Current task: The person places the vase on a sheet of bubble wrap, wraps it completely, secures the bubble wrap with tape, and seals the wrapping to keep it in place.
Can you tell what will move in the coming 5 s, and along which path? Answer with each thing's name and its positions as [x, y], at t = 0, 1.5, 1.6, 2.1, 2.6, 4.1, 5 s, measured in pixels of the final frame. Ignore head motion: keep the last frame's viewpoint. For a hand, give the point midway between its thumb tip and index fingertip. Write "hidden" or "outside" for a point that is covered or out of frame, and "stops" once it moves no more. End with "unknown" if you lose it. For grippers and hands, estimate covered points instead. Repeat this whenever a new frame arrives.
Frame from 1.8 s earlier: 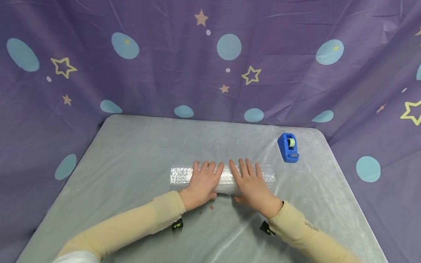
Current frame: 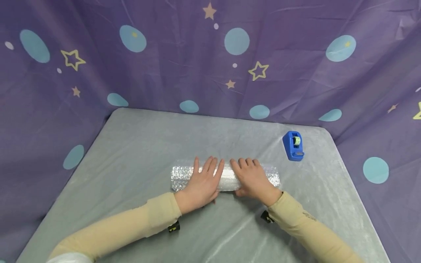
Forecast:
bubble-wrapped vase: [225, 177] [225, 175] [225, 174] [224, 174] [224, 170] [223, 168] [222, 167]
right hand: [229, 177] [228, 174] [228, 174] [242, 160] [301, 146] [304, 163] [301, 154]

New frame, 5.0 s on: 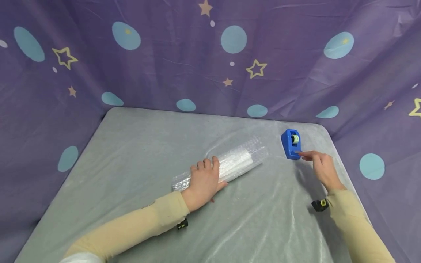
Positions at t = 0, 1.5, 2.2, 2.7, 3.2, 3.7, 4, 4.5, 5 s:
strip of clear tape: hidden hidden hidden [296, 159] [294, 165] [284, 149] [271, 141] [235, 147] [234, 153]
right hand: [300, 152] [298, 152] [297, 155] [292, 157] [292, 161] [283, 149] [267, 139] [232, 142] [228, 150]

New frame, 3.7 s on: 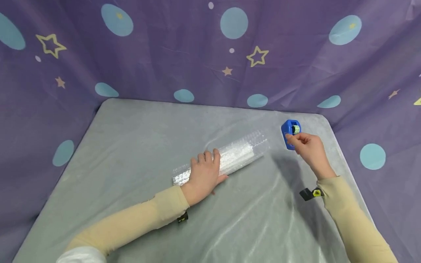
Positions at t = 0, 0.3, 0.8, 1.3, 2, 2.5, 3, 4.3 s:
strip of clear tape: [286, 142] [273, 133] [236, 140] [234, 146] [235, 150] [236, 147] [233, 150] hidden
right hand: [284, 141] [269, 131] [232, 135] [229, 143] [229, 148] [232, 139] [228, 148] [234, 167]

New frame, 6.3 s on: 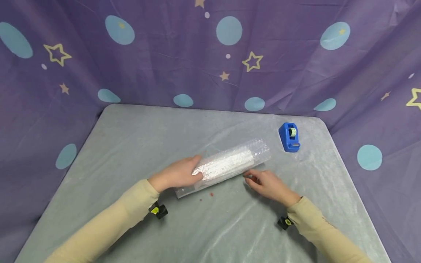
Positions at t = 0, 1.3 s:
left hand: [198, 163] [206, 174]
right hand: [240, 180] [236, 162]

